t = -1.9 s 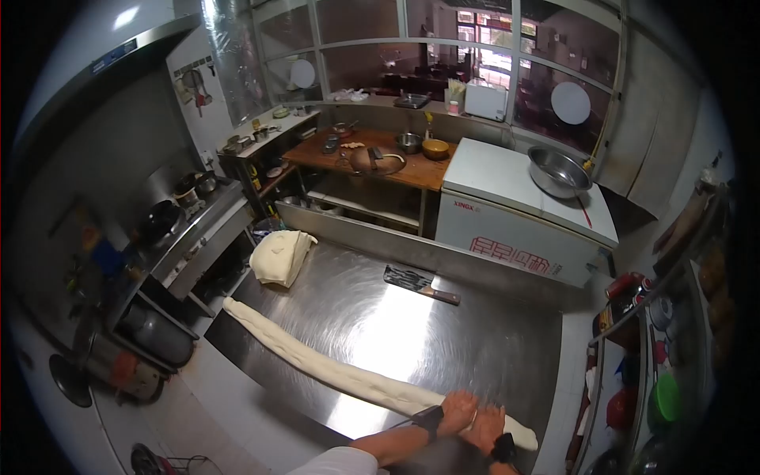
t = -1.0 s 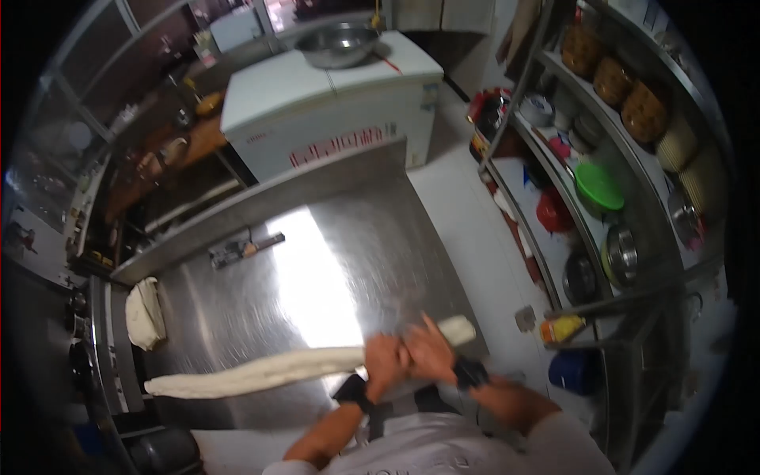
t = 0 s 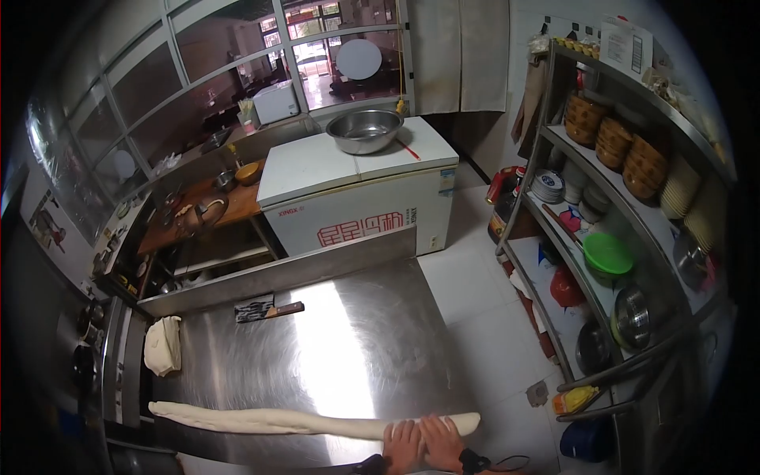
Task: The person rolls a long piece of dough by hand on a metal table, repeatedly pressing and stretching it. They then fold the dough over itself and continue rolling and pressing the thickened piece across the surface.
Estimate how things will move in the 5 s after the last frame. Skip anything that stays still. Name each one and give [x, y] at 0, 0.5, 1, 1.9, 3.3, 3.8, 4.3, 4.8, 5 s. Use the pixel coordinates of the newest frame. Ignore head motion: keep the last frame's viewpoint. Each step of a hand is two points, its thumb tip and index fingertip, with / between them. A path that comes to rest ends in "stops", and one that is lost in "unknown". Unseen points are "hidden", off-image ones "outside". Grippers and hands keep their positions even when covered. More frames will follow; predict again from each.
long roll of pale dough: [311, 424] [315, 414] [316, 416] [307, 426] [230, 424] [230, 420] [222, 415] [221, 410] [227, 405]
left hand: [425, 439]/[419, 424] [420, 385]/[414, 381] [425, 407]/[419, 396] [411, 430]/[410, 401] [216, 425]/[207, 423] [219, 411]/[219, 410] [226, 407]/[225, 407] [240, 403]/[238, 402] [242, 391]/[240, 395]
right hand: [423, 434]/[423, 414] [420, 392]/[419, 378] [423, 419]/[423, 397] [436, 413]/[432, 411] [279, 442]/[268, 410] [235, 433]/[242, 414] [234, 427]/[247, 410] [234, 416]/[247, 404] [239, 405]/[255, 399]

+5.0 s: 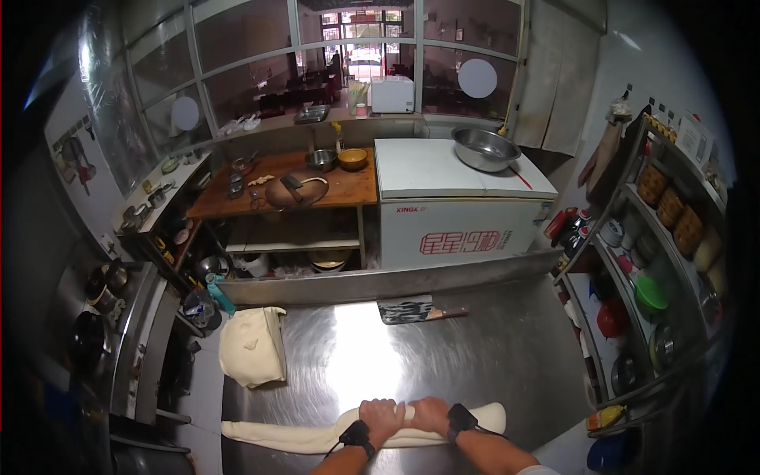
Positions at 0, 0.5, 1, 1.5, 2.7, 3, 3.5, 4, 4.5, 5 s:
long roll of pale dough: [373, 425] [386, 450] [386, 426] [397, 442] [399, 424] [402, 434] [406, 425] [406, 440] [409, 426] [406, 439]
left hand: [402, 406]/[392, 411] [430, 453]/[424, 444] [409, 403]/[405, 408] [435, 439]/[432, 429] [444, 394]/[437, 402] [465, 419]/[455, 426] [468, 395]/[460, 404] [490, 434]/[484, 433] [483, 385]/[478, 391] [502, 433]/[495, 435]
right hand: [398, 423]/[411, 413] [419, 463]/[419, 445] [412, 413]/[416, 399] [432, 455]/[439, 435] [449, 408]/[452, 399] [458, 433]/[464, 425] [463, 411]/[467, 407] [481, 444]/[486, 437] [482, 396]/[484, 393] [487, 456]/[492, 443]

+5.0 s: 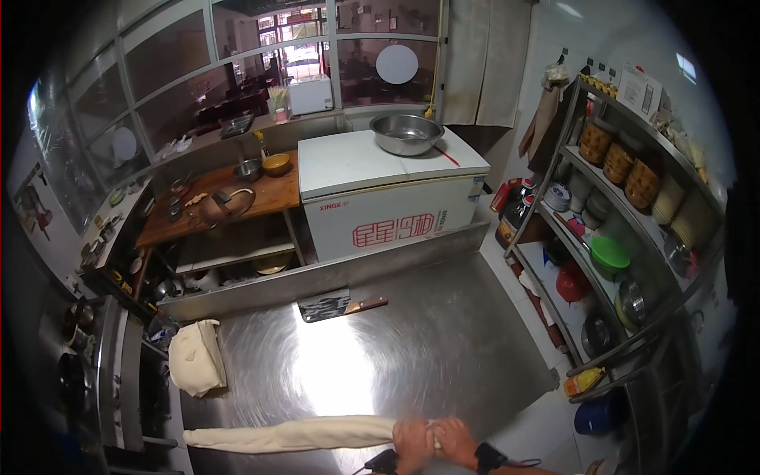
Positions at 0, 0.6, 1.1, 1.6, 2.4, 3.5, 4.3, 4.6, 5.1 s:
long roll of pale dough: [335, 432] [347, 420] [344, 422] [338, 424] [324, 428] [302, 422] [302, 424] [298, 433] [299, 425]
left hand: [432, 423]/[427, 424] [426, 369]/[420, 379] [432, 398]/[427, 402] [431, 381]/[426, 388] [392, 391]/[385, 381] [295, 399]/[292, 402] [297, 406]/[296, 409] [298, 424]/[297, 428] [295, 403]/[294, 411]
right hand: [426, 445]/[429, 432] [422, 386]/[424, 379] [426, 409]/[429, 399] [424, 395]/[426, 389] [439, 413]/[436, 391] [304, 424]/[307, 405] [295, 417]/[300, 411] [297, 445]/[295, 429] [296, 416]/[303, 415]

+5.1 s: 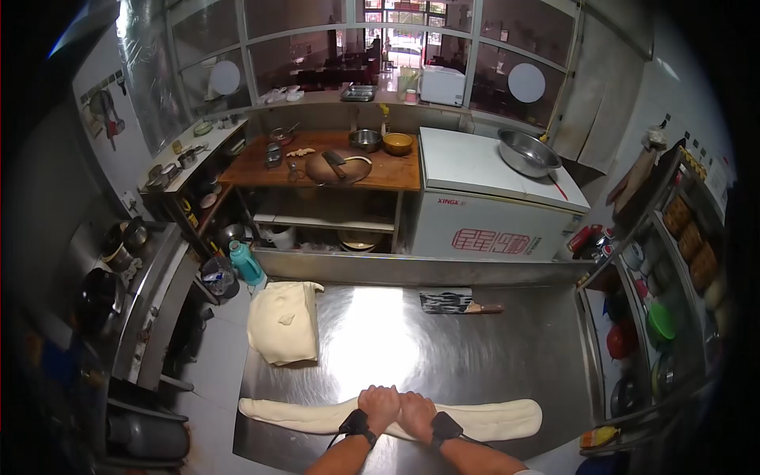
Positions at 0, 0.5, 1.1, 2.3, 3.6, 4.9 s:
long roll of pale dough: [392, 417] [369, 424] [393, 413] [479, 421] [473, 442] [460, 426]
left hand: [394, 393]/[390, 401] [304, 412]/[298, 408] [246, 401]/[237, 406] [476, 414]/[464, 416] [483, 443]/[477, 434] [455, 418]/[450, 415]
right hand: [394, 407]/[399, 406] [391, 431]/[398, 410] [387, 410]/[396, 394] [498, 427]/[510, 406] [469, 453]/[472, 436] [449, 429]/[451, 421]

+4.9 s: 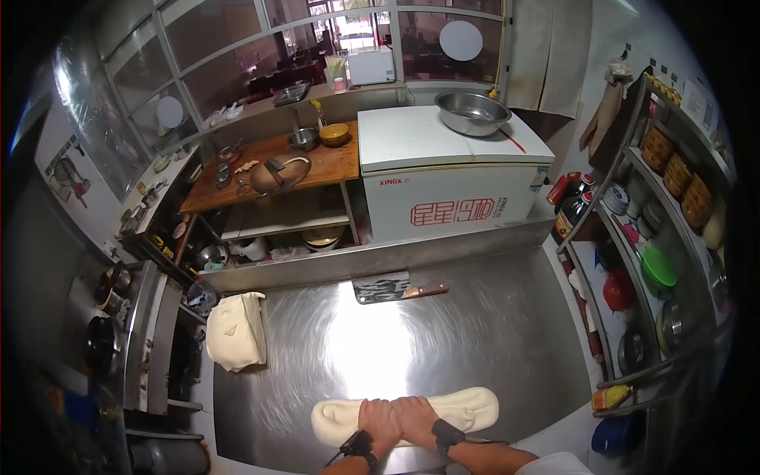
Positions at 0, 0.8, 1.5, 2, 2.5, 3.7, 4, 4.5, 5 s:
long roll of pale dough: [405, 419] [402, 441] [399, 407] [396, 429] [389, 403] [384, 408] [377, 440] [378, 411] [377, 430]
left hand: [395, 412]/[392, 409] [388, 450]/[376, 435] [370, 382]/[362, 384] [363, 433]/[356, 425] [357, 376]/[353, 382] [340, 384]/[336, 385] [317, 448]/[315, 438] [328, 383]/[326, 386] [322, 413]/[319, 406]
right hand: [394, 422]/[397, 414] [373, 457]/[371, 446] [366, 396]/[373, 392] [353, 436]/[357, 431] [354, 388]/[361, 387] [334, 396]/[342, 389] [329, 461]/[323, 426] [327, 394]/[332, 390] [310, 440]/[317, 422]

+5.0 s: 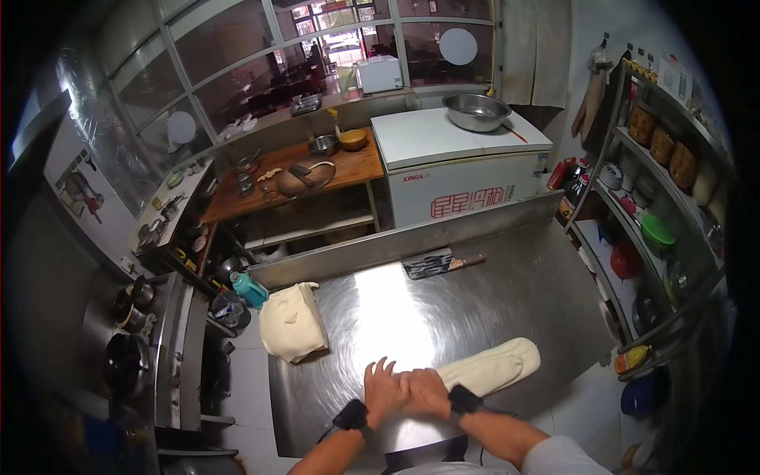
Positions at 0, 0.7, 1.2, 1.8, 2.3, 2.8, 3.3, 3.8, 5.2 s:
long roll of pale dough: [457, 380] [449, 368] [462, 390] [450, 362] [463, 394] [456, 361] [466, 390] [456, 358] [473, 376]
left hand: [404, 376]/[398, 371] [398, 351]/[394, 358] [428, 395]/[425, 395] [411, 342]/[408, 351] [459, 395]/[457, 400] [438, 340]/[436, 349] [479, 384]/[474, 391] [460, 325]/[455, 336] [504, 361]/[498, 368]
right hand: [397, 404]/[399, 387] [398, 369]/[402, 364] [427, 410]/[430, 407] [413, 351]/[416, 346] [450, 409]/[454, 401] [439, 350]/[441, 345] [475, 394]/[478, 391] [460, 336]/[463, 333] [505, 376]/[510, 370]

